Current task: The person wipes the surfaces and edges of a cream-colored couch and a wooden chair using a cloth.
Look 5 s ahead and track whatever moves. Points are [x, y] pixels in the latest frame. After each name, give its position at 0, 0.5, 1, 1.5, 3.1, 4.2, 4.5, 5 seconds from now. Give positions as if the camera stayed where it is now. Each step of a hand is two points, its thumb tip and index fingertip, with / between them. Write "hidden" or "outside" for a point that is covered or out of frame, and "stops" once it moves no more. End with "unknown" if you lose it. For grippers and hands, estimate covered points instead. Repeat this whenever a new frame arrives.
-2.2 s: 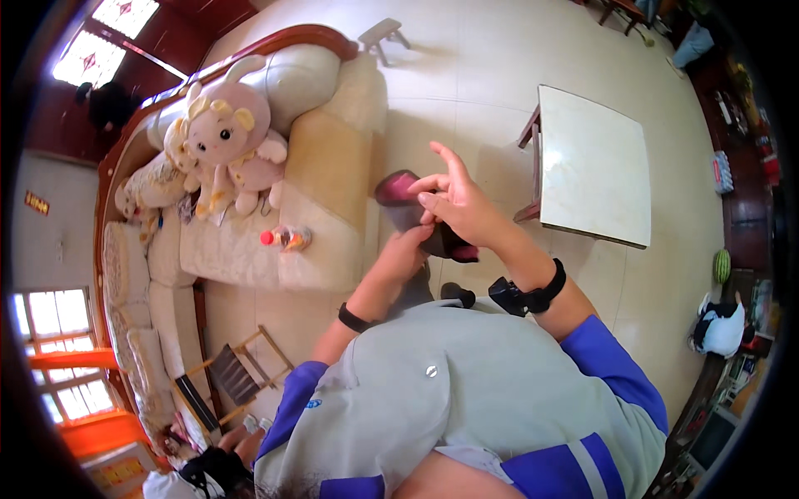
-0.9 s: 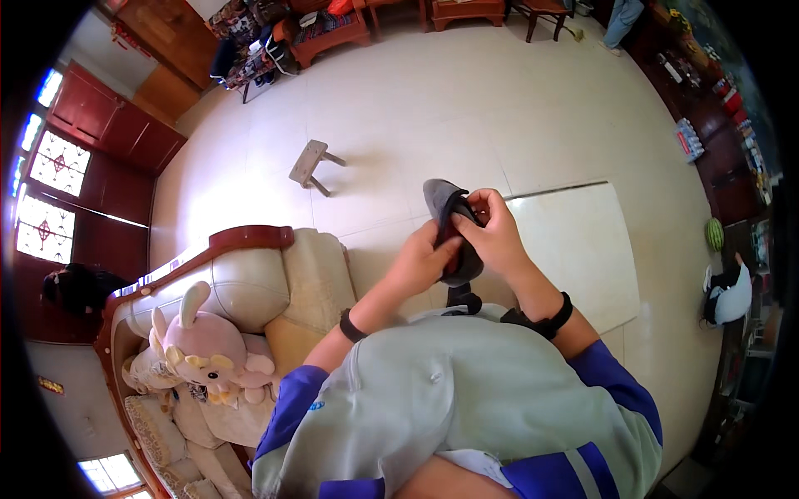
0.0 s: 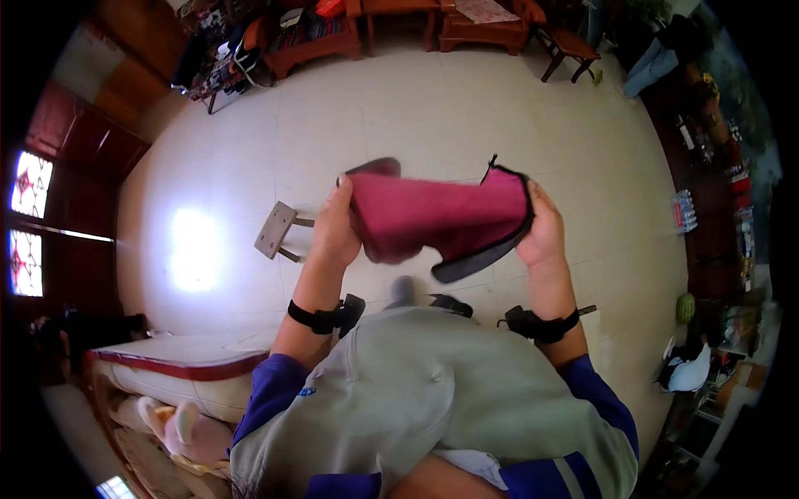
magenta cleaning cloth with black trim: [437, 217] [444, 105] [416, 30] [405, 0] [350, 27] outside [347, 8] [349, 15]
left hand: [346, 175]/[373, 173] [399, 89]/[412, 67] [360, 29]/[370, 28] [364, 14]/[365, 9] [362, 33]/[351, 30] [361, 2]/outside [358, 14]/[348, 12] [359, 20]/[349, 19]
right hand: [526, 183]/[512, 179] [500, 97]/[498, 84] [463, 5]/outside outside [355, 24]/[351, 24] outside [352, 8]/[347, 7] [353, 12]/[350, 12]

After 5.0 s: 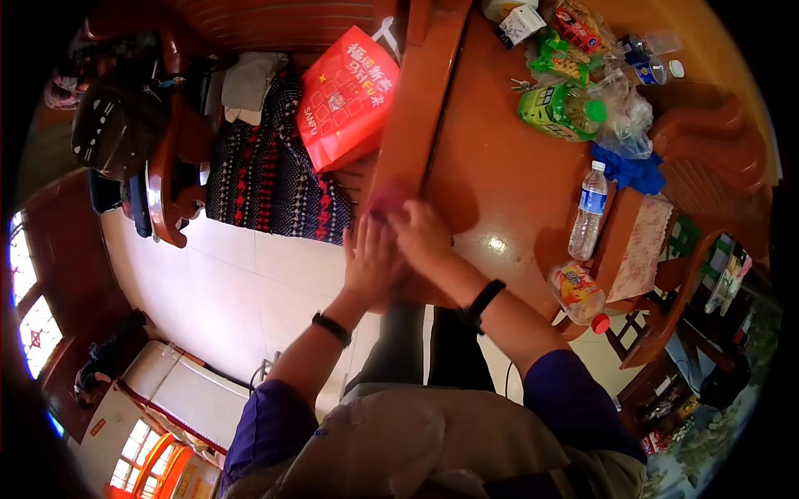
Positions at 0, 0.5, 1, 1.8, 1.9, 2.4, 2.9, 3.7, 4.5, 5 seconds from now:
magenta cleaning cloth with black trim: [388, 206] [422, 81] [408, 192] [494, 167] [485, 201] [472, 218] [516, 240] [456, 155] [403, 257] [524, 301]
left hand: [402, 258]/[384, 226] [434, 141]/[414, 104] [407, 247]/[400, 215] [467, 182]/[483, 152] [460, 224]/[473, 191] [440, 242]/[459, 212] [492, 261]/[506, 240] [441, 200]/[440, 172] [406, 284]/[399, 279] [504, 314]/[519, 301]
right hand: [397, 227]/[391, 212] [429, 105]/[424, 87] [414, 220]/[408, 200] [496, 185]/[502, 162] [486, 223]/[493, 197] [474, 242]/[479, 213] [515, 258]/[526, 237] [464, 186]/[460, 165] [409, 286]/[416, 275] [524, 321]/[524, 303]

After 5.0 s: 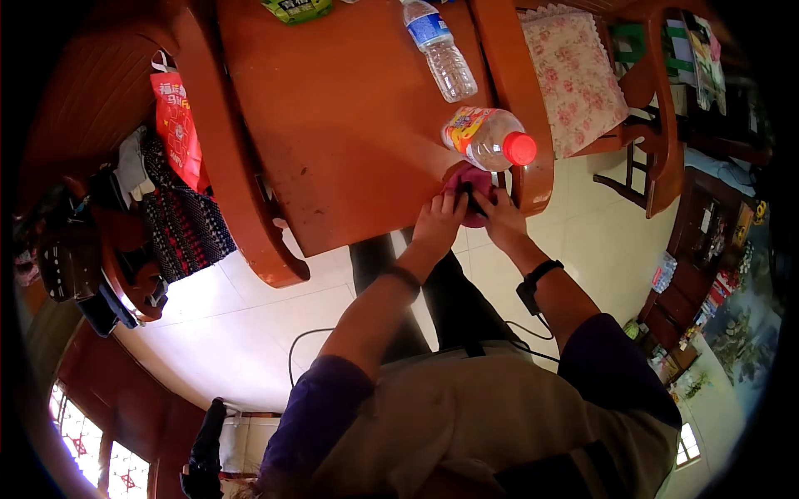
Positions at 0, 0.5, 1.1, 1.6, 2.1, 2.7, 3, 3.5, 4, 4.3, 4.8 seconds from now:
magenta cleaning cloth with black trim: [468, 191] [352, 157] [329, 166] [254, 196] [228, 74] [199, 27] [203, 32] [222, 101] [234, 185] [232, 189] [246, 122]
left hand: [452, 216]/[459, 193] [335, 200]/[343, 167] [330, 199]/[326, 189] [287, 230]/[252, 219] [250, 109]/[227, 97] [222, 43]/[192, 44] [229, 49]/[194, 49] [249, 128]/[219, 120] [267, 207]/[234, 202] [266, 212]/[233, 204] [259, 158]/[236, 140]
right hand: [483, 213]/[469, 193] [370, 173]/[357, 156] [341, 177]/[339, 159] [283, 211]/[254, 195] [248, 86]/[231, 68] [211, 28]/[201, 5] [216, 40]/[210, 14] [243, 109]/[234, 94] [259, 199]/[242, 179] [251, 193]/[240, 185] [263, 142]/[259, 116]

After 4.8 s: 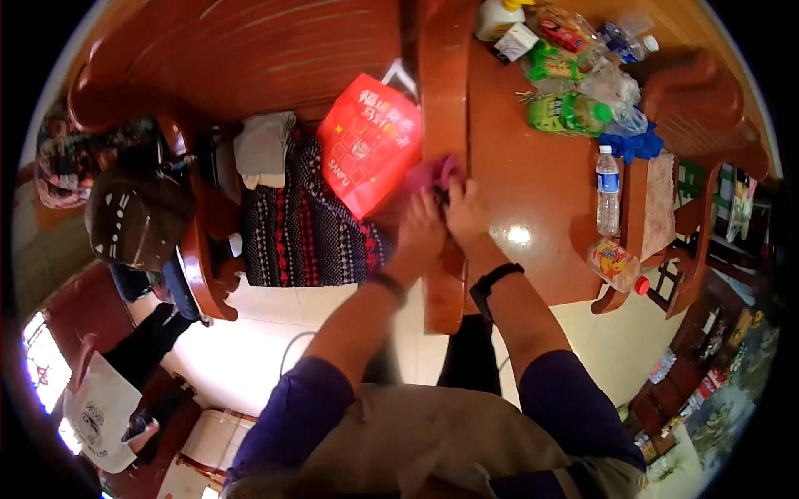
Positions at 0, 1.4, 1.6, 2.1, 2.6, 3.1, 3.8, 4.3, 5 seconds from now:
magenta cleaning cloth with black trim: [434, 177] [444, 126] [438, 142] [416, 107] [404, 165] [415, 172] [371, 163] [308, 261] [357, 208]
red shopping bag with white handles: [370, 143] [370, 143] [370, 143] [370, 143] [359, 132] [345, 155] [325, 159] [305, 169] [256, 236]
black, red and white patterned seat mat: [306, 233] [306, 233] [306, 233] [306, 233] [306, 233] [306, 233] [306, 233] [306, 233] [362, 251]
left hand: [437, 216]/[420, 190] [430, 154]/[429, 130] [432, 175]/[427, 154] [423, 128]/[408, 96] [397, 107]/[408, 109] [287, 146]/[298, 144] [272, 178]/[283, 173] [262, 190]/[276, 176] [182, 269]/[190, 262]
right hand: [446, 204]/[451, 179] [435, 150]/[452, 127] [434, 172]/[447, 145] [420, 119]/[427, 91] [399, 159]/[398, 128] [419, 174]/[427, 140] [373, 154]/[363, 125] [303, 261]/[286, 211] [366, 210]/[361, 197]

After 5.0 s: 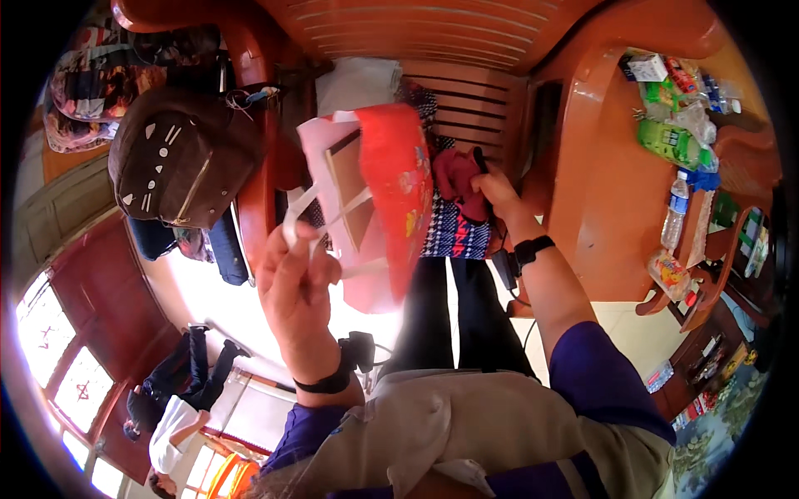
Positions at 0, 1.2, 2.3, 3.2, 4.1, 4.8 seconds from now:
magenta cleaning cloth with black trim: [459, 181] [465, 136] [540, 194] [541, 141] [482, 172] [415, 132]
red shopping bag with white handles: [372, 200] [377, 169] [513, 119] [509, 80] [475, 79] [475, 79]
black, red and white patterned seat mat: [447, 225] [446, 174] [547, 206] [547, 206] [410, 186] [406, 187]
left hand: [294, 240]/[311, 230] [349, 177]/[358, 164] [461, 109]/[485, 102] [485, 95]/[483, 78] [358, 147]/[347, 136] [332, 119]/[324, 112]
right hand: [472, 184]/[463, 170] [488, 138]/[499, 125] [550, 205]/[559, 165] [547, 161]/[568, 133] [478, 193]/[485, 176] [420, 132]/[418, 112]

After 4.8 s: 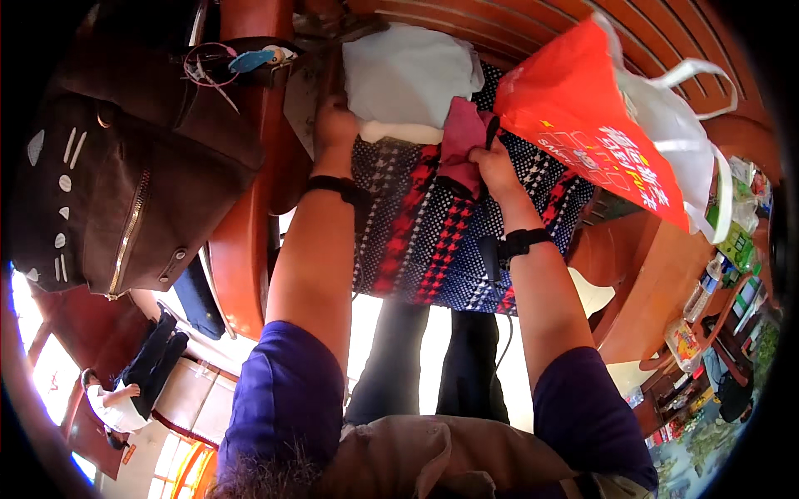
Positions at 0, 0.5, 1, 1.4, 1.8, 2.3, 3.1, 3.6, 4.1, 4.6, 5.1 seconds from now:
magenta cleaning cloth with black trim: [464, 147] [500, 225] [505, 226] [560, 426] outside hidden hidden hidden hidden hidden hidden
black, red and white patterned seat mat: [447, 225] [452, 221] [482, 222] stops
left hand: [350, 108]/[340, 96] [403, 211]/[401, 182] [418, 228]/[403, 208] [530, 451]/[547, 388] outside unknown
right hand: [472, 151]/[471, 122] [514, 239]/[513, 227] [515, 249]/[518, 223] [615, 437]/[604, 375] unknown

